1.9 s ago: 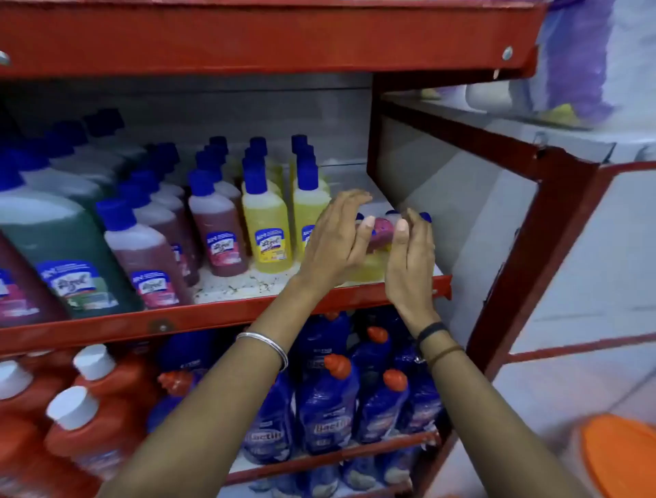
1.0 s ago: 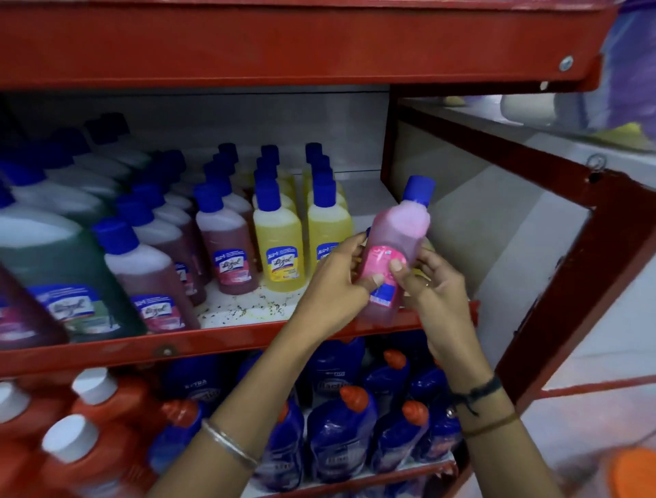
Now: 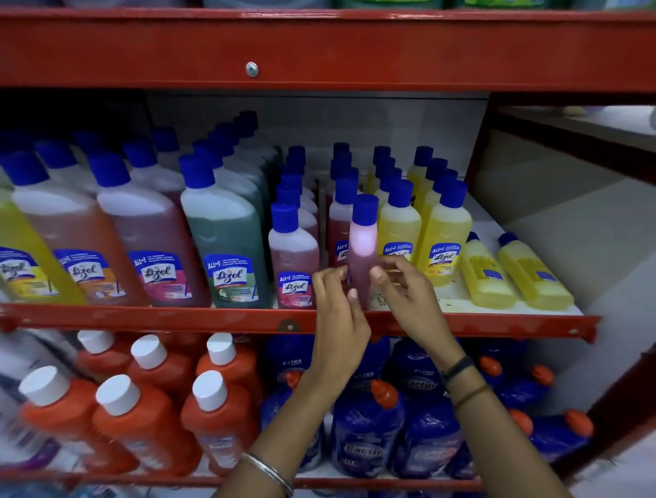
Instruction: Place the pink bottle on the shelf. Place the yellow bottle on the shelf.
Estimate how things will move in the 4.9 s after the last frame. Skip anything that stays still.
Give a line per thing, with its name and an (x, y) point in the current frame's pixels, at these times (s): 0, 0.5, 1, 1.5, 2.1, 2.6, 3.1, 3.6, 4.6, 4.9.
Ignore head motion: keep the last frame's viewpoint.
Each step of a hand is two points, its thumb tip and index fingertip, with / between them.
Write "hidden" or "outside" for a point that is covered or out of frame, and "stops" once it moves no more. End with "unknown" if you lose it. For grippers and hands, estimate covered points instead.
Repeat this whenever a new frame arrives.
small yellow bottle with blue cap: (485, 274) (485, 274) (485, 274) (491, 263) (409, 255) stops
small yellow bottle with blue cap: (533, 274) (533, 274) (533, 274) (533, 274) (533, 274) (533, 274) (533, 274) (530, 273) (458, 257) (458, 256)
left hand: (352, 290)/(349, 265) (357, 305)/(331, 256) (476, 292)/(472, 257) (488, 278)/(479, 270) (401, 295)/(395, 258) (395, 297)/(401, 285) (405, 306)/(392, 263) (529, 281)/(509, 260) (454, 292)/(445, 254) (452, 298)/(452, 271)
right hand: (367, 270)/(370, 262) (359, 274)/(361, 255) (494, 261)/(499, 251) (499, 272)/(512, 271) (415, 288)/(417, 261) (395, 274)/(400, 258) (409, 265)/(405, 249) (564, 274)/(555, 274) (464, 288)/(478, 265) (454, 279)/(460, 257)

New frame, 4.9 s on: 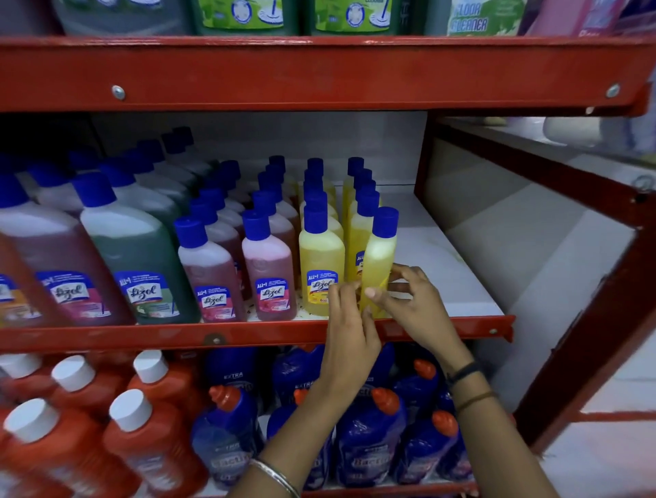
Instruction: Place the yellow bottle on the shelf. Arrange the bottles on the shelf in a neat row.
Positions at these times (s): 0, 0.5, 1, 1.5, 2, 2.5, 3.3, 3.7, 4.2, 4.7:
left hand: (367, 305)/(366, 278) (363, 310)/(352, 269) (377, 324)/(357, 265) (348, 296)/(324, 265) (317, 290)/(299, 267) (297, 317)/(304, 278) (230, 300)/(244, 275) (226, 313)/(249, 286) (181, 313)/(192, 292) (88, 310)/(106, 286)
right hand: (365, 286)/(377, 264) (380, 276)/(375, 264) (394, 267)/(378, 267) (424, 288)/(416, 268) (357, 289)/(341, 264) (361, 308)/(338, 275) (262, 308)/(288, 273) (268, 319)/(285, 279) (187, 323)/(239, 291) (116, 337)/(174, 291)

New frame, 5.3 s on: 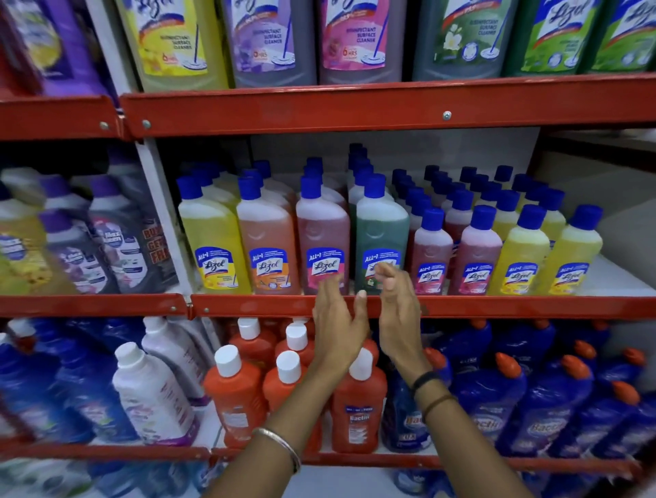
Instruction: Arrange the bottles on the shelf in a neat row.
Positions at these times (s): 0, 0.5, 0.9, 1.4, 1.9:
left hand: (360, 290)/(343, 276) (317, 273)/(301, 255) (262, 286)/(244, 261) (240, 278)/(236, 259) (203, 276)/(187, 250)
right hand: (391, 276)/(375, 263) (348, 264)/(340, 266) (284, 274)/(294, 267) (271, 269)/(278, 259) (220, 268)/(240, 263)

